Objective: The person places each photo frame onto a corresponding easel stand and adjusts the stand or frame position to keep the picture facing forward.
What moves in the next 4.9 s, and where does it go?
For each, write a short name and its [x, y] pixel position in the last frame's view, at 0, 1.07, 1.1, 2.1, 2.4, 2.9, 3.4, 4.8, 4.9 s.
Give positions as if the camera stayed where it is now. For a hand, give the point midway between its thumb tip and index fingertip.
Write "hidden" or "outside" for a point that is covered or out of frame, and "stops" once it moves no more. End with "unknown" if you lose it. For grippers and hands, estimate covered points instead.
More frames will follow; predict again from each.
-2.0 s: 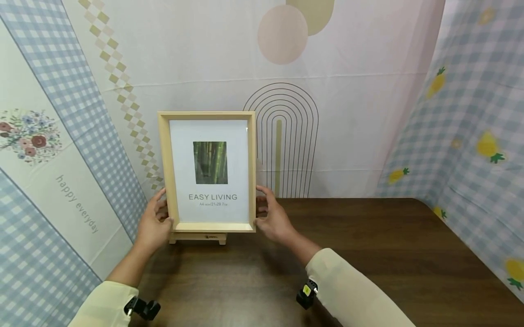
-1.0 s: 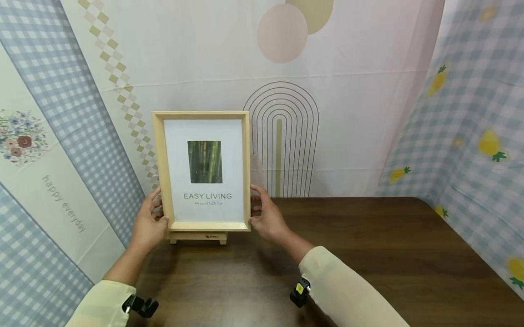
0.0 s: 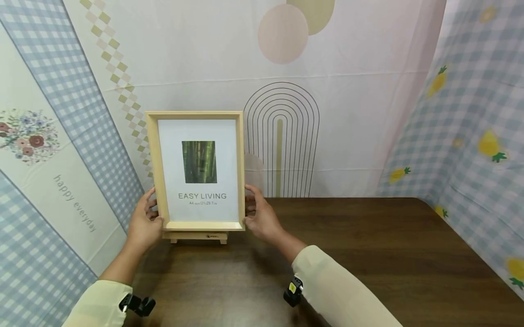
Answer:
left hand: [158, 201] [159, 202] [159, 202] [157, 204] [156, 204] [158, 207] [168, 220] stops
right hand: [247, 202] [248, 202] [248, 202] [245, 204] [245, 204] [245, 206] [239, 225] stops

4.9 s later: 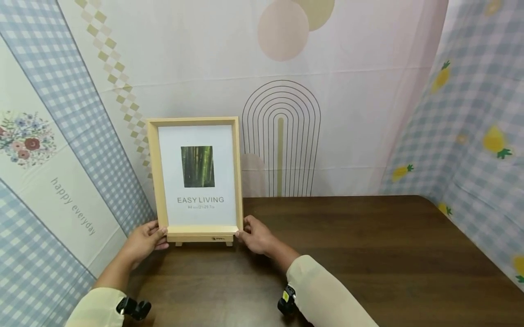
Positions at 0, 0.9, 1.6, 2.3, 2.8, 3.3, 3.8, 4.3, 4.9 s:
light wooden photo frame with forest picture: [197, 176] [198, 177] [204, 178] [204, 178] [206, 178] [207, 178] [209, 180] [214, 180] [217, 181]
left hand: [168, 224] [169, 225] [174, 225] [174, 225] [175, 225] [176, 224] [178, 226] [181, 227] [184, 229]
right hand: [240, 230] [239, 231] [244, 232] [244, 232] [245, 233] [245, 234] [247, 237] [251, 237] [253, 240]

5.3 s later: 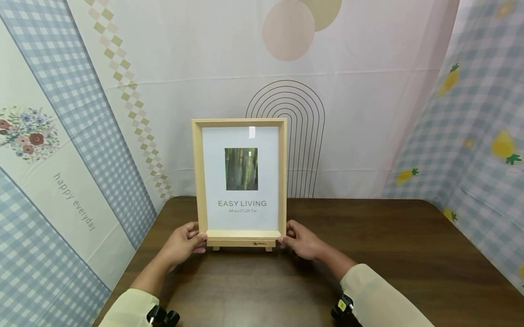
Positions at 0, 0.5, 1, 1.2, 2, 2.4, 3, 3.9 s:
light wooden photo frame with forest picture: [241, 179] [245, 179] [250, 179] [252, 179] [260, 179] [263, 179] [269, 177] [274, 180]
small wooden easel stand: [242, 243] [246, 243] [250, 243] [253, 243] [259, 243] [262, 244] [268, 240] [271, 245]
left hand: [208, 228] [213, 227] [217, 228] [219, 229] [226, 230] [230, 230] [235, 227] [238, 230]
right hand: [282, 235] [286, 234] [290, 234] [292, 234] [299, 234] [302, 234] [307, 230] [310, 234]

